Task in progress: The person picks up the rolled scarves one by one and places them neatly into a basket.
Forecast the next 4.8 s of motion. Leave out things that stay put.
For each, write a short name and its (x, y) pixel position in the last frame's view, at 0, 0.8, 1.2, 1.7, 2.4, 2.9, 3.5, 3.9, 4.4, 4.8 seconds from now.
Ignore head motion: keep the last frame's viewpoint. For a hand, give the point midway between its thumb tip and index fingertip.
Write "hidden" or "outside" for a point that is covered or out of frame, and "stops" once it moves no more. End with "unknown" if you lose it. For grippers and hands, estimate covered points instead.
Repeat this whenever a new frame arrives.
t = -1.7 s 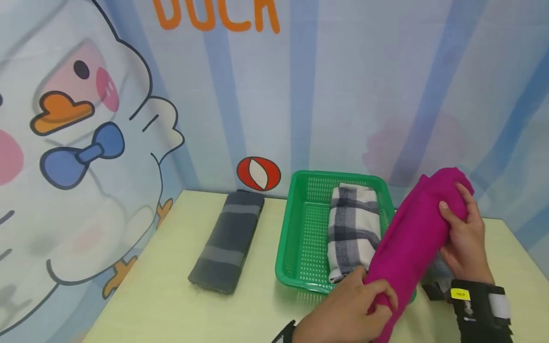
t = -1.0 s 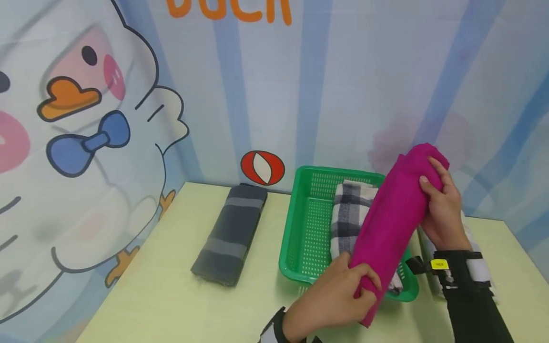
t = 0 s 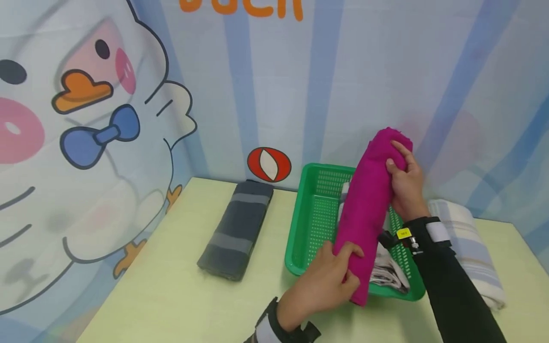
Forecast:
magenta rolled scarf: (367, 212) (340, 210) (333, 210) (327, 217) (325, 219) (323, 220) (322, 221) stops
left hand: (349, 259) (333, 253) (331, 252) (326, 251) (326, 251) (328, 252) (341, 265) (342, 271) (332, 275) (323, 264)
right hand: (380, 150) (349, 151) (337, 153) (327, 164) (322, 172) (320, 179) (319, 184) (318, 184) (317, 187) (314, 193)

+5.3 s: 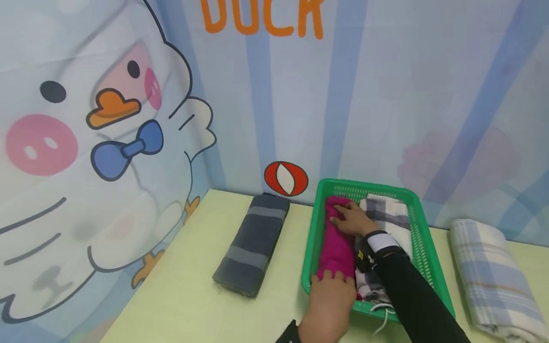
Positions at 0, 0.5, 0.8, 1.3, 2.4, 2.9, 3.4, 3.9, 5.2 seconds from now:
left hand: (340, 285) (351, 291) (349, 278) (340, 268) (309, 241) (287, 236) (274, 233) (263, 235) (254, 245)
right hand: (328, 208) (329, 204) (330, 196) (326, 189) (305, 187) (292, 185) (285, 185) (284, 186) (277, 188)

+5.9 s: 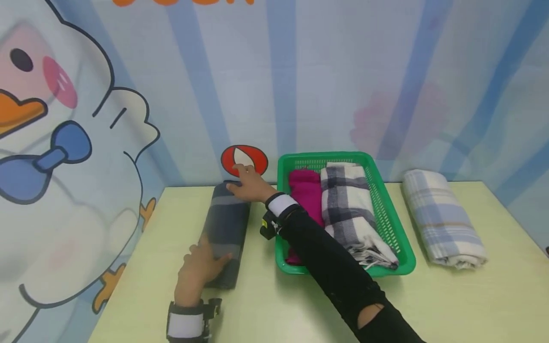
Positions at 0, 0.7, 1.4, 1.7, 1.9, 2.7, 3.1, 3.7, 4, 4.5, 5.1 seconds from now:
dark grey striped rolled scarf: (225, 232) (225, 232) (225, 232) (225, 232) (225, 232) (228, 234) (228, 230) (225, 227) (225, 225) (225, 224) (224, 219)
left hand: (220, 239) (220, 239) (218, 241) (217, 241) (219, 243) (221, 243) (224, 235) (222, 224) (222, 221) stops
right hand: (233, 176) (237, 178) (239, 182) (240, 182) (240, 183) (239, 185) (239, 184) (238, 185) (237, 184) (237, 182) (237, 178)

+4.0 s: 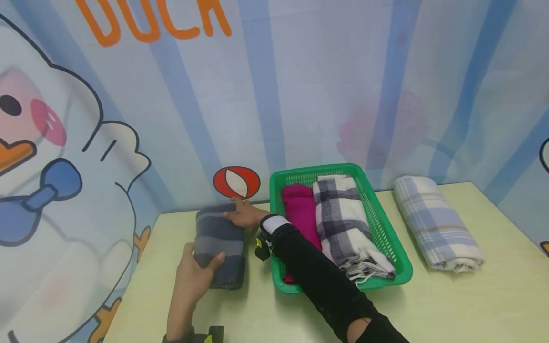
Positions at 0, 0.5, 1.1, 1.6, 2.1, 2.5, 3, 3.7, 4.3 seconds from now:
dark grey striped rolled scarf: (220, 246) (221, 245) (220, 240) (219, 231) (219, 226) (225, 222) (233, 220) (252, 216) (271, 214)
left hand: (217, 242) (219, 240) (219, 238) (220, 234) (220, 232) (224, 231) (231, 231) (246, 231) (257, 228)
right hand: (231, 203) (230, 200) (230, 196) (233, 188) (232, 184) (233, 178) (240, 177) (258, 165) (276, 159)

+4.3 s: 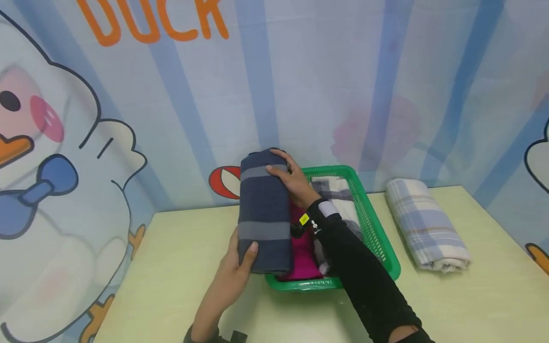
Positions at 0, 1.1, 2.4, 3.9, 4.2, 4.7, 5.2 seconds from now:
dark grey striped rolled scarf: (265, 212) (288, 218) (295, 223) stops
left hand: (251, 226) (275, 235) (289, 253) (298, 261) (298, 261) (321, 263) (336, 270)
right hand: (271, 159) (292, 170) (296, 182) (296, 187) (295, 186) (308, 179) (328, 175)

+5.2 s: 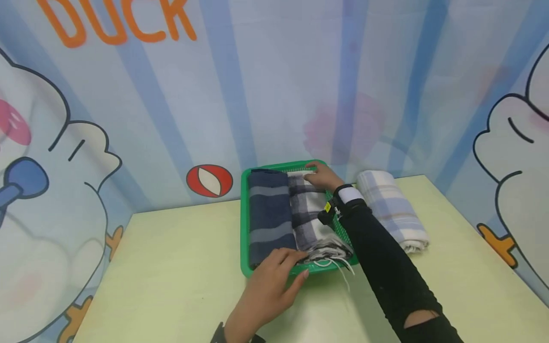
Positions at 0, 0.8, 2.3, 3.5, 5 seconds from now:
left hand: (306, 258) (321, 258) (323, 259) (339, 255) (339, 248)
right hand: (302, 170) (330, 168) (376, 181) (377, 186) (381, 190)

